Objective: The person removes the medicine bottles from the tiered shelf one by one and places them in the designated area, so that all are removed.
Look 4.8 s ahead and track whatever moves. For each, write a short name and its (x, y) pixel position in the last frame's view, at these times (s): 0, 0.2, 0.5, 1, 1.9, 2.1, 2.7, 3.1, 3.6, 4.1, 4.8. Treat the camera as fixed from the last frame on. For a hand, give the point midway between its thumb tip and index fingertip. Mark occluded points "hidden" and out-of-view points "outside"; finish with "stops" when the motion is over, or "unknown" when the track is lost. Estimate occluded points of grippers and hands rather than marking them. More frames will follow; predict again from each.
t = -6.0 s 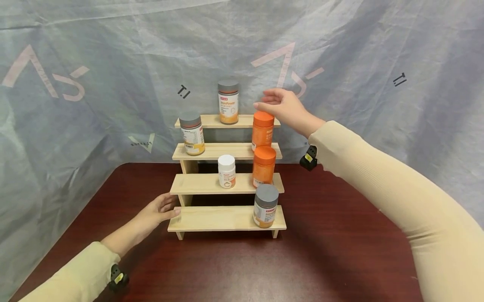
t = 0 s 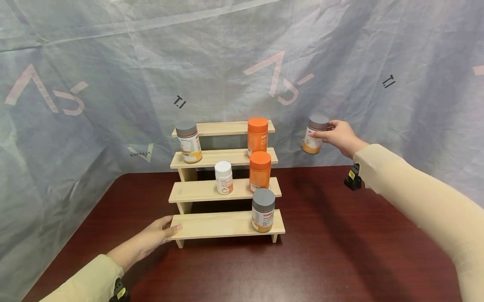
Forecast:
gray-capped bottle with white and yellow label: hidden (319, 139) (325, 148) (334, 156) (347, 167) (349, 168) (350, 173) stops

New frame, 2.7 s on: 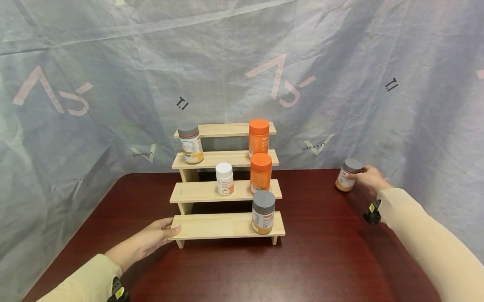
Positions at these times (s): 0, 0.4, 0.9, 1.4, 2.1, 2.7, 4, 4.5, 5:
right hand: (355, 171) (353, 173) (354, 173) (357, 163) (356, 147) (331, 143) (281, 138) (264, 133) (257, 134)

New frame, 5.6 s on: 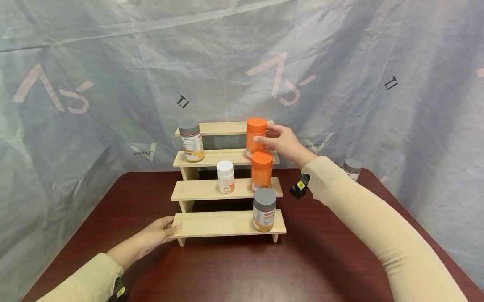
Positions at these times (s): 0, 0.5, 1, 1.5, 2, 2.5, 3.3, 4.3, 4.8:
orange medicine bottle: (256, 138) (263, 135) (268, 134) (274, 134) (283, 135) (288, 137) (301, 148) (312, 159) (317, 165)
right hand: (259, 133) (263, 129) (269, 127) (276, 127) (285, 128) (291, 129) (304, 142) (316, 154) (322, 159)

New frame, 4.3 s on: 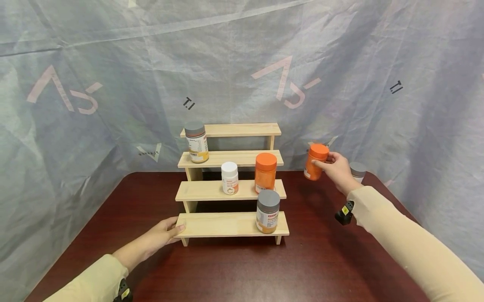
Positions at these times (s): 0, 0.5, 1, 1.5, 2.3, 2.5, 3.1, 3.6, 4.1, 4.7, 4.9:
orange medicine bottle: (316, 162) (321, 167) (326, 172) (332, 178) stops
right hand: (320, 156) (326, 161) (331, 166) (337, 173) (337, 171) (337, 169) (339, 151) (337, 142) (327, 130) (314, 123) (306, 122)

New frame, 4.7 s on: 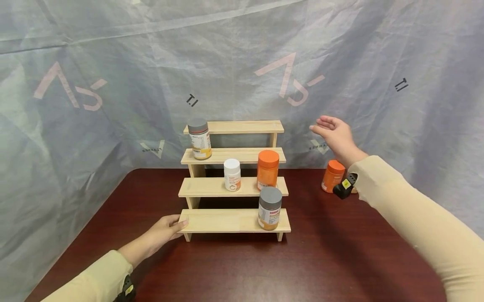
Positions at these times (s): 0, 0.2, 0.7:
right hand: (317, 121) (309, 119) (286, 120)

